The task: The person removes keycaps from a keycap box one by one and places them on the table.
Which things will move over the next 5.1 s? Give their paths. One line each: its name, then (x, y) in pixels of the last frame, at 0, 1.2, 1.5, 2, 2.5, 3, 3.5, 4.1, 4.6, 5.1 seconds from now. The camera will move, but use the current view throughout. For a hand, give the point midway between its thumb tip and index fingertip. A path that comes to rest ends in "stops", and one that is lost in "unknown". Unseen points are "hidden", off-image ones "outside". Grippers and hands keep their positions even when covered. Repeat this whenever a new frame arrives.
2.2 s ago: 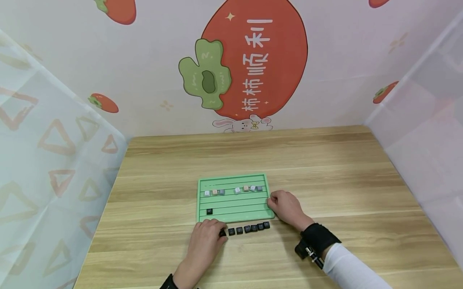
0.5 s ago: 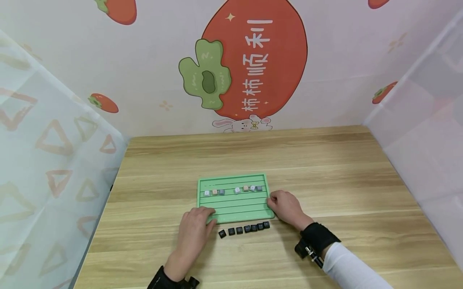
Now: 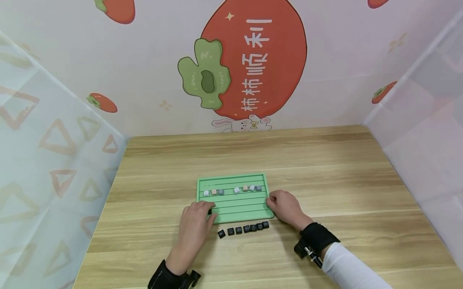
black keycap: (210, 211) (208, 210) (208, 211) (209, 210) (208, 210) (208, 212) (210, 216) (209, 221) (209, 226) (210, 232)
left hand: (213, 212) (207, 207) (208, 210) (208, 213) (207, 212) (209, 214) (209, 218) (209, 224) (210, 228) (210, 235)

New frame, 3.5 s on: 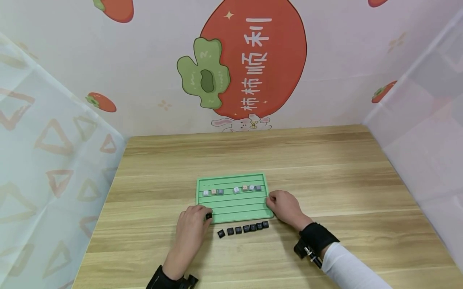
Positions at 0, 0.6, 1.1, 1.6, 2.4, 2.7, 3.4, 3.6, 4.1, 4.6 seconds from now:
black keycap: (209, 216) (209, 221) (209, 226) (209, 232) (211, 233) (210, 233) hidden hidden hidden hidden
left hand: (209, 218) (209, 224) (209, 228) (209, 234) (210, 235) (211, 232) (221, 212) (226, 211) (233, 205) (238, 201)

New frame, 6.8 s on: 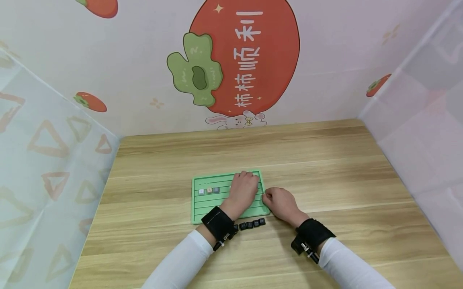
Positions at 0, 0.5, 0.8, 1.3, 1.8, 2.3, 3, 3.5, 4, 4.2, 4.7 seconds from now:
gray keycap: hidden hidden hidden hidden hidden (260, 196) (262, 207) (263, 216) hidden hidden hidden

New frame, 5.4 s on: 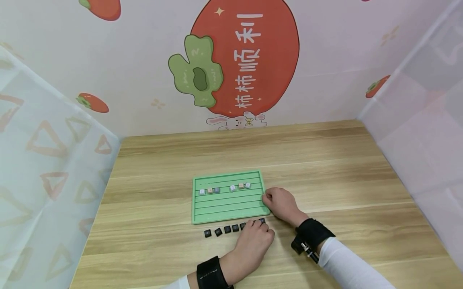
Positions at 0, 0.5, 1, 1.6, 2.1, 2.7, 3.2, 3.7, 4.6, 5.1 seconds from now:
left hand: (263, 240) (263, 239) (265, 237) (264, 222) (260, 209) (252, 201) (250, 195) (249, 190) (245, 187) (246, 186)

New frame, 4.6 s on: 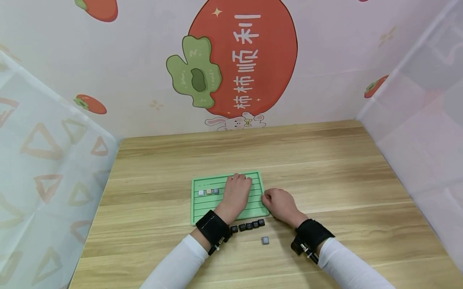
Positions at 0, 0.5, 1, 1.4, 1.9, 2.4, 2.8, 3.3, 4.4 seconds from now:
left hand: (244, 188) (245, 187) (245, 188) (247, 191) (249, 193) (249, 196) (249, 198) (249, 201) (250, 211)

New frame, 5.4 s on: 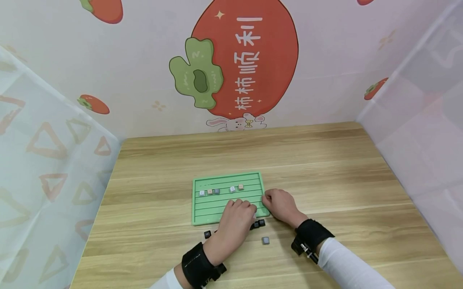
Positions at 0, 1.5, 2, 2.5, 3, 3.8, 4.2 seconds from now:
white keycap: (255, 215) hidden hidden hidden hidden hidden (258, 242)
left hand: (251, 218) (256, 238) (256, 241) stops

